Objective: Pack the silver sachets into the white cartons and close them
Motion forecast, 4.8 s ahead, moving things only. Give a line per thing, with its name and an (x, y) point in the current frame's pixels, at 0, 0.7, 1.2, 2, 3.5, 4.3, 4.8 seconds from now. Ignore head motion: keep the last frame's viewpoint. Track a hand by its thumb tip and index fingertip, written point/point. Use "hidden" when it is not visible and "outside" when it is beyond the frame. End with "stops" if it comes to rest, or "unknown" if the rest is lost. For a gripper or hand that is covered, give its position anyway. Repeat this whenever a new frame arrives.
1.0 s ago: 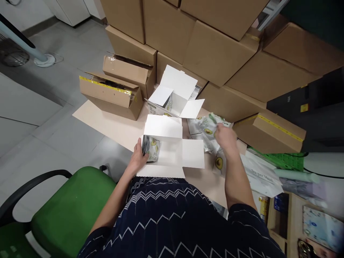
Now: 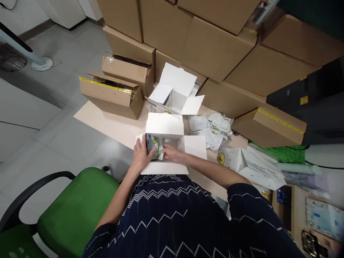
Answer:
silver avocado-print sachet: hidden hidden (164, 102) (172, 102) (164, 146) (169, 148) (169, 148)
left hand: (154, 149)/(145, 135) (158, 150)/(154, 142) (157, 151)/(154, 140) (158, 151)/(154, 139) (158, 151)/(156, 137) (160, 149)/(162, 140) (160, 149)/(160, 139)
right hand: (160, 152)/(157, 147) (168, 117)/(167, 121) (167, 102)/(161, 97) (179, 97)/(175, 99) (165, 139)/(165, 139) (209, 159)/(211, 155) (208, 162)/(203, 163)

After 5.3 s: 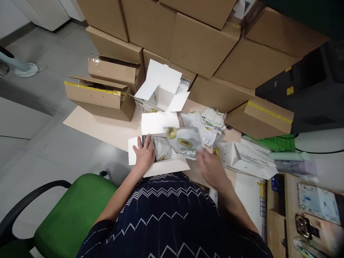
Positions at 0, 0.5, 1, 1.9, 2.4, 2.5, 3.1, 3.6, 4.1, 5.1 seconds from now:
silver avocado-print sachet: (184, 141) (162, 148) (161, 147) (164, 147) (164, 147) (164, 147) (164, 147) (164, 147) (164, 147) hidden
bunch of silver sachets: hidden hidden hidden hidden (152, 103) (152, 103) (201, 120) (195, 120) (189, 128) (166, 145)
left hand: (153, 150)/(153, 139) (153, 150)/(154, 140) (158, 150)/(159, 143) (164, 155)/(162, 154) (164, 155)/(162, 154) (164, 155)/(162, 154) (165, 154)/(162, 153) (164, 153)/(162, 152) stops
right hand: (197, 153)/(192, 152) (164, 140)/(168, 140) (163, 137)/(163, 142) (150, 92)/(146, 90) (151, 101)/(150, 102) (155, 101)/(153, 104) (221, 117)/(212, 112) (211, 128)/(202, 112) (207, 134)/(193, 117) unknown

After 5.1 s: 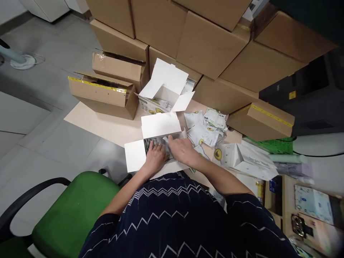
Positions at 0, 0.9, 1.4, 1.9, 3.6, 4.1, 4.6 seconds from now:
left hand: (165, 153)/(166, 149) (174, 152)/(172, 149) (171, 155)/(171, 153) (171, 154)/(172, 153) (172, 153)/(179, 148) (172, 153)/(177, 149) (171, 153)/(175, 150)

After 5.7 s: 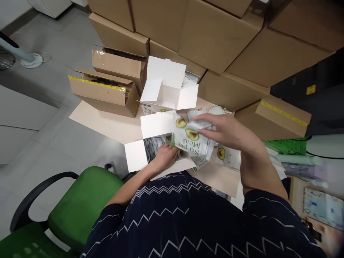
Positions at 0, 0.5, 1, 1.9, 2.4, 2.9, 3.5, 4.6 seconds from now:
silver Super Meal sachets: (192, 133) (187, 148) (182, 148) (172, 146) (175, 143) (177, 144) (179, 145) hidden
left hand: (177, 151)/(176, 154) (174, 155)/(177, 153) (166, 154)/(170, 149) (155, 152)/(151, 150) (166, 157)/(168, 149) (166, 156)/(170, 147) (138, 152)/(139, 148) (159, 174)/(164, 158)
right hand: (198, 129)/(191, 122) (188, 138)/(184, 141) (185, 140)/(180, 142) (174, 144)/(168, 140) (175, 147)/(175, 151) (179, 143)/(178, 146) (203, 140)/(203, 136) (190, 165)/(183, 154)

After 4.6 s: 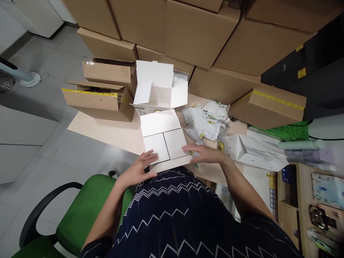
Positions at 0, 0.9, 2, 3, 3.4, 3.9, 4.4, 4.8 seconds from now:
white Super Meal carton: (164, 145) (164, 142) (180, 149) (242, 177) (241, 178) (241, 153) (247, 151) (247, 151)
closed white Super Meal carton: (255, 150) (255, 150) (255, 150) (255, 150) (249, 148) (250, 128) stops
pile of silver sachets: (208, 120) (208, 120) (208, 120) (208, 120) (202, 113) (198, 114) (200, 116) (200, 116)
left hand: (157, 174)/(161, 158) (152, 151)/(136, 132) (166, 153)/(160, 137) (221, 140)/(225, 138) (223, 133)/(229, 131) (211, 128)/(215, 124) (172, 112)/(175, 110) (148, 115)/(146, 113)
right hand: (187, 162)/(180, 152) (178, 138)/(176, 125) (207, 158)/(211, 143) (269, 184)/(268, 182) (264, 185)/(258, 185) (265, 161)/(258, 162) (221, 152)/(218, 154) (167, 117)/(164, 109)

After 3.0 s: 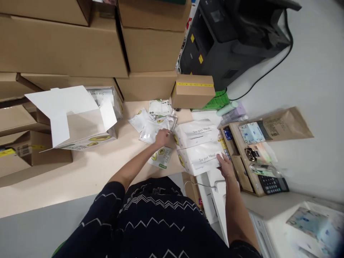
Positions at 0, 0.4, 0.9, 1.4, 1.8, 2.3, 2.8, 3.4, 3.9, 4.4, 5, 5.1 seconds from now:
white Super Meal carton: (202, 158) (201, 158) (192, 138) (195, 136) stops
white Super Meal carton: (81, 125) (81, 125) (81, 125) (81, 125) (86, 129) (94, 165) (96, 171) (92, 173) (95, 187) (73, 216) (86, 196) (87, 196)
closed white Super Meal carton: (197, 133) (194, 133) (189, 116) stops
open brown box with yellow tape: (30, 158) (30, 158) (30, 158) (30, 158) (30, 158) (30, 158) (30, 158) (30, 158) outside (46, 164) (74, 153) (72, 156)
pile of silver sachets: (155, 120) (151, 118) (147, 120) (146, 124) stops
left hand: (172, 137)/(175, 133) (174, 128)/(178, 124) (163, 129)/(165, 124) (105, 141)/(109, 136) (80, 155)/(79, 152) (107, 176)/(109, 172) (73, 207)/(83, 190) (106, 197)/(108, 186) (108, 205)/(109, 197) (84, 245)/(88, 232) (86, 225)/(92, 214) (87, 225)/(93, 213)
right hand: (217, 155)/(217, 152) (214, 157)/(212, 158) (207, 139)/(205, 141) (175, 149)/(175, 151) (108, 145)/(102, 137) (128, 166)/(120, 165) (125, 170)/(123, 159) (104, 181)/(106, 174) (16, 175)/(14, 166) (70, 157)/(73, 156) (94, 155)/(100, 159) (88, 165)/(98, 168)

